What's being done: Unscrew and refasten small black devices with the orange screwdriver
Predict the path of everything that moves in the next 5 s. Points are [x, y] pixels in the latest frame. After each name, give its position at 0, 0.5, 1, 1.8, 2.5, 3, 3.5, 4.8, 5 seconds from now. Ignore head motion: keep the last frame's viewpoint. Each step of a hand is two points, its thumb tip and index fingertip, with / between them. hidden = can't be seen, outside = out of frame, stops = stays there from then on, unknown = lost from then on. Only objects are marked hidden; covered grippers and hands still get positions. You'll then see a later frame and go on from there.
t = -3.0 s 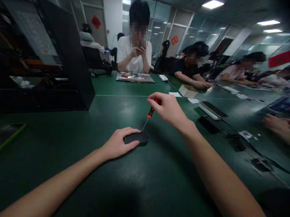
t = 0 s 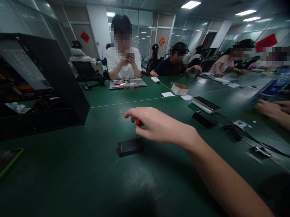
orange and black screwdriver: [138, 125] [139, 127] [138, 125] [135, 133] [134, 135] [134, 135] [131, 137] [133, 136] [133, 141]
right hand: [137, 126]/[125, 120] [136, 124]/[128, 122] [137, 126]/[124, 121] [133, 131]/[125, 127] [129, 135]/[124, 132] [128, 134]/[122, 131] [133, 136]/[119, 135] [131, 135]/[124, 131] [135, 142]/[121, 143]

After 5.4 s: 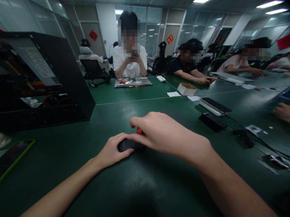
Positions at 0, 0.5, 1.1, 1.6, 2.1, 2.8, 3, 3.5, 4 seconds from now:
orange and black screwdriver: [140, 131] [139, 137] [139, 144] [163, 136] [158, 135] [160, 130] [158, 139] [165, 138] [153, 141]
left hand: [132, 149]/[133, 140] [131, 147]/[130, 146] [130, 151]/[131, 142] [134, 152]/[135, 141] [134, 152]/[136, 141] [135, 152]/[136, 141] [136, 151]/[137, 141] stops
right hand: [132, 135]/[136, 133] [128, 150]/[117, 151] [149, 143]/[142, 149] [168, 138]/[163, 139] [164, 138]/[158, 140] [159, 135]/[160, 134] [159, 143]/[158, 141] [165, 142]/[164, 142] [152, 146]/[155, 148]

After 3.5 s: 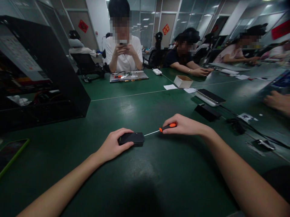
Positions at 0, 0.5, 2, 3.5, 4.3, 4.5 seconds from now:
orange and black screwdriver: [162, 130] [151, 133] [148, 135] [148, 130] stops
black device body with green circuit board: [132, 142] [132, 142] [130, 144] [127, 141] [160, 120] [201, 118]
flat black device cover: [131, 138] [132, 137] [131, 138] [121, 132] stops
left hand: [133, 143]/[134, 134] [134, 143]/[134, 133] [133, 144]/[132, 135] [116, 124]/[118, 124] [118, 126]/[119, 125] [118, 126]/[119, 124]
right hand: [162, 134]/[161, 134] [150, 139]/[153, 140] [146, 134]/[149, 138] [140, 146]/[138, 131] [164, 126]/[163, 114] [202, 123]/[206, 114]

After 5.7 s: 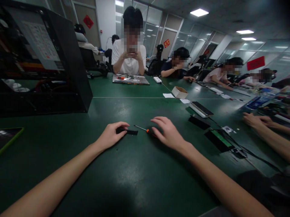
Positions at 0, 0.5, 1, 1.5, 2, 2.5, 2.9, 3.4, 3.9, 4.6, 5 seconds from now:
flat black device cover: [129, 132] [132, 135] [135, 137] [138, 136] [138, 137] [140, 142] [140, 142] [146, 136] [232, 133] [230, 132] [229, 132]
left hand: [127, 131]/[130, 128] [130, 137]/[133, 137] [130, 134]/[131, 131] [130, 134]/[134, 131] [129, 133]/[133, 133] [131, 135]/[134, 135] [130, 135]/[133, 135] [130, 134]/[133, 135] [131, 136]/[133, 137] stops
right hand: [155, 129]/[151, 122] [137, 139]/[133, 136] [139, 134]/[131, 135] [139, 132]/[132, 137] [140, 130]/[133, 140] [139, 132]/[131, 142] [139, 132]/[132, 139] [147, 130]/[140, 131] [226, 130]/[228, 128] [233, 129]/[228, 129] [223, 125]/[222, 130]

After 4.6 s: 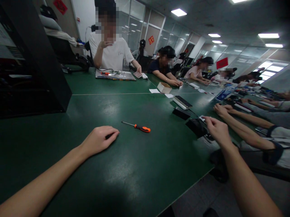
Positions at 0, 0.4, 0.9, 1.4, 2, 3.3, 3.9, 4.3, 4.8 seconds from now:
flat black device cover: [204, 121] [203, 121] [196, 124] stops
small black device: [181, 114] [181, 114] [181, 114] [181, 114] [181, 114] [181, 114] [176, 114] [144, 118] [122, 135]
left hand: [118, 134]/[120, 135] [118, 135]/[120, 135] [118, 135]/[120, 135] [118, 135]/[120, 136] [118, 136]/[120, 137] [117, 133]/[119, 134] [116, 132]/[119, 135] [115, 130]/[117, 121] [120, 140]/[123, 132]
right hand: [206, 117]/[202, 118] [198, 115]/[198, 119] [191, 119]/[191, 121] [192, 119]/[192, 123] [189, 120]/[188, 117] [183, 114]/[187, 116] [175, 116]/[178, 113] [146, 125]/[149, 121] [139, 130]/[139, 123]

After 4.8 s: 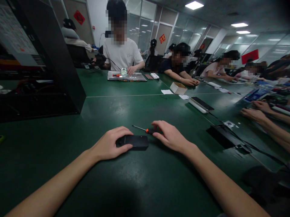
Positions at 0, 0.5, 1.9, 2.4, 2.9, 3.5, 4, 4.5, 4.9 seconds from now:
orange and black screwdriver: [148, 131] [147, 132] [148, 136] [156, 130] [157, 120] [158, 141] [156, 140] [156, 139] [156, 137]
small black device: [134, 142] [135, 144] [141, 145] [143, 136] [127, 128] [127, 127] [126, 126] stops
left hand: [131, 145]/[134, 136] [137, 145]/[139, 138] [143, 151]/[138, 125] [143, 147]/[144, 136] [137, 136]/[133, 131] [138, 136]/[132, 129] [137, 134]/[132, 129] [136, 135]/[132, 128] [135, 134]/[129, 127]
right hand: [151, 135]/[151, 127] [150, 136]/[153, 136] [140, 142]/[143, 141] [146, 132]/[147, 137] [155, 125]/[153, 121] [163, 147]/[165, 149] [161, 146]/[162, 148] [161, 146]/[162, 147] [159, 143]/[159, 138]

